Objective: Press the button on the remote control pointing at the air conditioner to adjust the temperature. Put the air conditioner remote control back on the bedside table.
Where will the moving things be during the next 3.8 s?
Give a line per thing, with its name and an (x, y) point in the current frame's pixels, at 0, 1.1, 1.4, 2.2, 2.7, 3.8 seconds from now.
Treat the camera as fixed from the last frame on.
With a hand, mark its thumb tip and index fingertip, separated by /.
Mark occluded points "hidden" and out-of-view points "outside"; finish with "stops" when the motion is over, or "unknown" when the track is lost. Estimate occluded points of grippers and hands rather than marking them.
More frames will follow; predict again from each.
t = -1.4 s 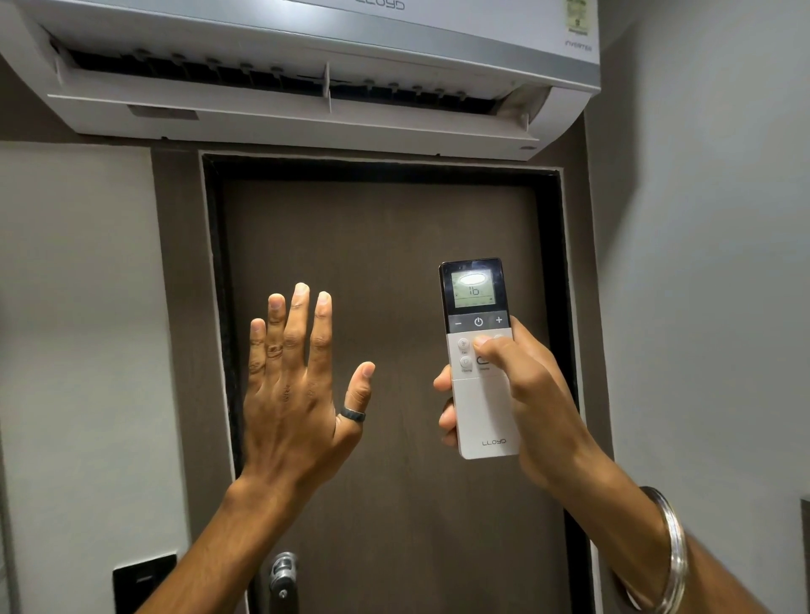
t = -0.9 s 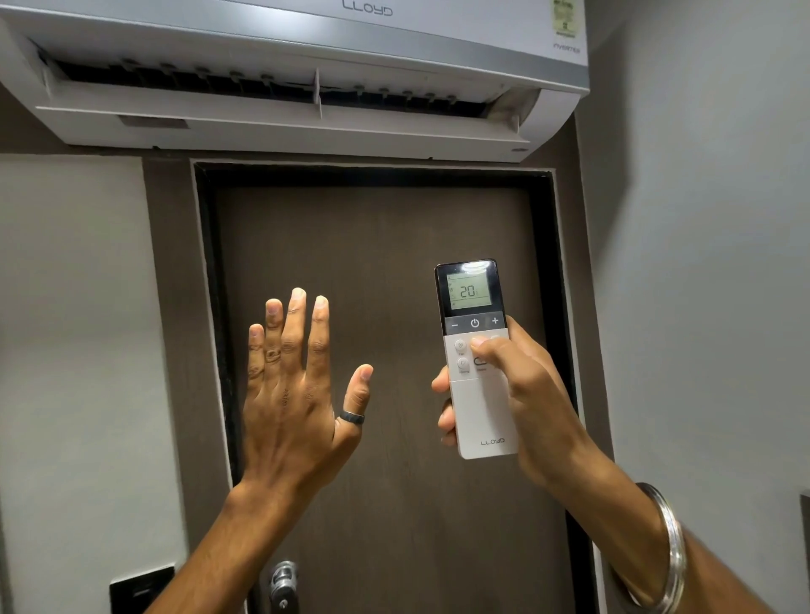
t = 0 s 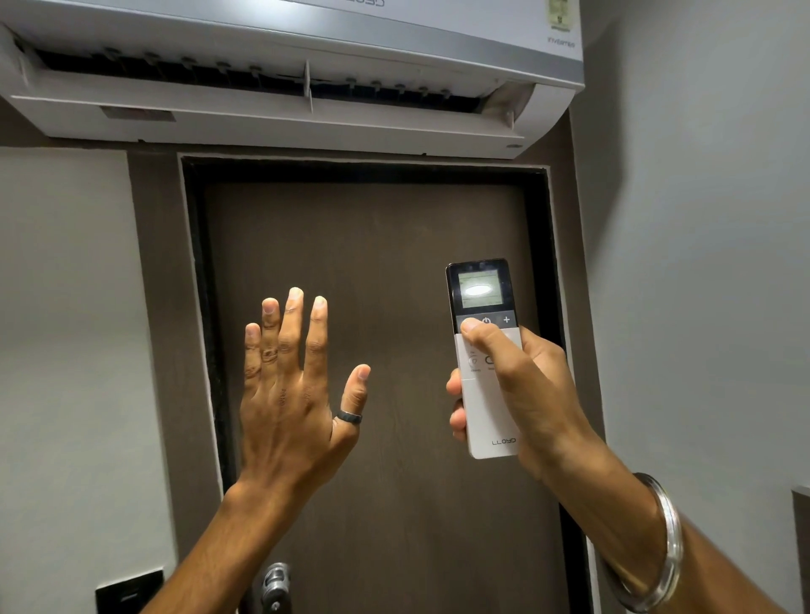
white air conditioner remote control: (489, 358) (494, 357) (493, 356) (496, 358) (499, 353) outside
left hand: (359, 362)/(310, 298) (364, 359)/(316, 294) (363, 359)/(314, 294) (364, 358)/(316, 294) (372, 358)/(325, 292) outside
right hand: (465, 320)/(467, 348) (474, 320)/(468, 341) (468, 316)/(471, 343) (476, 318)/(475, 343) (471, 315)/(476, 339) outside

